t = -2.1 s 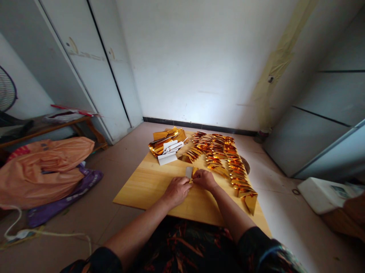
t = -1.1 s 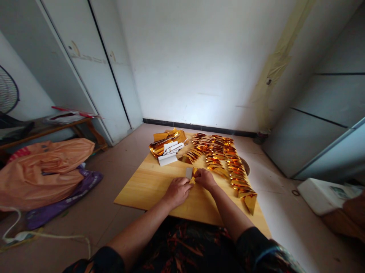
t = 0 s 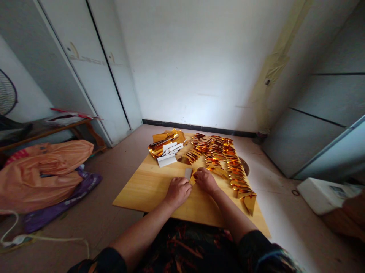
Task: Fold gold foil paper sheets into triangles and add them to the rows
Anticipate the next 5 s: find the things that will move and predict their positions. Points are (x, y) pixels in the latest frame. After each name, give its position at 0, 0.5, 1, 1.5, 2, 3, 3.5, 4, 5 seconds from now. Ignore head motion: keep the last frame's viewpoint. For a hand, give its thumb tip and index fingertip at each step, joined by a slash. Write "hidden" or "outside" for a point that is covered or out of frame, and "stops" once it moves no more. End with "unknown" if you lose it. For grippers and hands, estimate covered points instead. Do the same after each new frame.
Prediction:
left hand: (190, 187)/(190, 189) (182, 181)/(183, 183) (179, 178)/(183, 181) (184, 181)/(183, 183) (185, 181)/(184, 180) (184, 183)/(187, 180) (185, 183)/(187, 182) (185, 185)/(189, 182) (183, 188)/(187, 184)
right hand: (198, 177)/(194, 178) (193, 185)/(192, 187) (192, 185)/(192, 186) (191, 182)/(192, 183) (192, 184)/(193, 186) (189, 182)/(190, 183) (195, 181)/(195, 183) (193, 180)/(192, 182) (191, 178)/(193, 178)

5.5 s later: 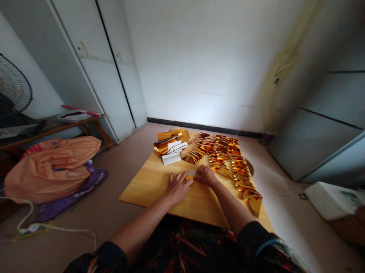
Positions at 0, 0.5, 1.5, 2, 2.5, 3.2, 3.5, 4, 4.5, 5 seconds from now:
left hand: (188, 187)/(193, 182) (189, 187)/(193, 184) (184, 186)/(189, 183) (185, 182)/(187, 181) stops
right hand: (195, 177)/(197, 176) (199, 175)/(197, 176) (192, 180)/(190, 182) (188, 184)/(186, 183) (194, 185)/(192, 182) (192, 182)/(190, 186) (197, 181)/(190, 181) (193, 182)/(191, 183) (192, 179)/(191, 180) (191, 180)/(190, 180)

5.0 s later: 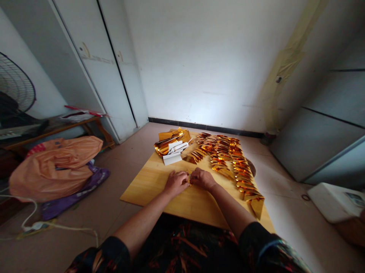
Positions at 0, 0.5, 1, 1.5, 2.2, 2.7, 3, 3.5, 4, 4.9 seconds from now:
gold foil paper sheet: (189, 180) (190, 178) (191, 178) (193, 179) (191, 178) (191, 177) (193, 176) (194, 176) stops
left hand: (188, 183)/(187, 183) (189, 183)/(187, 183) (189, 183)/(187, 183) (191, 182)/(190, 180) (186, 183)/(190, 182) (188, 182)/(191, 179) (188, 180)/(191, 180) (189, 179)/(191, 179) (188, 180)/(191, 179) (188, 174)/(193, 169)
right hand: (192, 180)/(191, 180) (193, 177)/(194, 177) (195, 180)/(195, 179) (198, 177)/(194, 176) (192, 184)/(193, 186) (193, 182)/(192, 183) (195, 180)/(196, 183) (198, 179)/(197, 181) (197, 180)/(198, 181) (202, 175)/(199, 175)

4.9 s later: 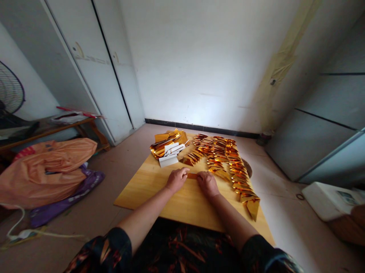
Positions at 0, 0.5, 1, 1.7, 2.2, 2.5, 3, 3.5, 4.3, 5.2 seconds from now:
left hand: (185, 176)/(189, 171) (185, 174)/(188, 168) (186, 173)/(188, 169) (186, 173)/(189, 175) (187, 175)/(190, 177) (187, 176)/(190, 177) (184, 177)/(187, 180) (184, 177)/(187, 179) (187, 177)/(190, 179) (184, 180)/(186, 181)
right hand: (199, 176)/(195, 177) (199, 174)/(198, 177) (199, 175)/(199, 176) (200, 173)/(199, 175) (199, 175)/(198, 177) (199, 174)/(198, 177) (190, 175)/(197, 172) (195, 176)/(198, 173) (197, 172)/(194, 170) (188, 173)/(190, 170)

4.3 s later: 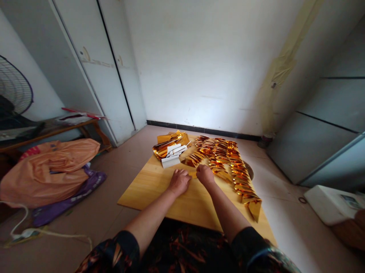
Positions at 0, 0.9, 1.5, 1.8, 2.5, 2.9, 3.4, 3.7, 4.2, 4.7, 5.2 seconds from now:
left hand: (189, 179)/(192, 180) (186, 181)/(188, 182) (193, 175)/(193, 178) (192, 175)/(195, 176) (195, 179)/(195, 177) (195, 176)/(196, 175) (193, 175)/(193, 175) (191, 174)/(193, 171) stops
right hand: (199, 173)/(196, 172) (190, 175)/(192, 171) (199, 171)/(196, 171) (199, 174)/(196, 176) (204, 179)/(202, 182) (200, 177)/(199, 178) (198, 176)/(197, 178) (199, 176)/(199, 179) (200, 175)/(200, 178) stops

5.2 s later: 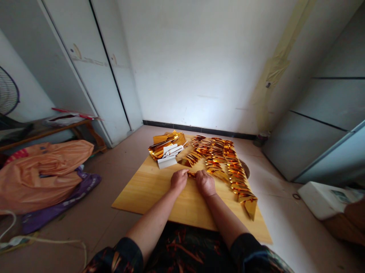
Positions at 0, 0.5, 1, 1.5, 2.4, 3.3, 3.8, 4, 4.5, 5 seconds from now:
gold foil paper sheet: (192, 174) (192, 174) (190, 173) (191, 173) (208, 160) (210, 154) (208, 152) hidden hidden hidden
left hand: (186, 173)/(190, 170) (185, 173)/(190, 169) (186, 174)/(188, 167) (184, 172)/(188, 169) (193, 172)/(192, 163) (192, 178)/(196, 174) (192, 178)/(196, 175) (192, 178)/(196, 176) (164, 154)/(164, 151) (166, 153)/(164, 158)
right hand: (199, 174)/(198, 177) (199, 174)/(198, 177) (198, 174)/(198, 176) (197, 175)/(196, 175) (209, 158)/(209, 162) (208, 153)/(208, 156) (207, 153)/(207, 153) (206, 154)/(206, 153) (194, 178)/(194, 181) (192, 185)/(192, 189)

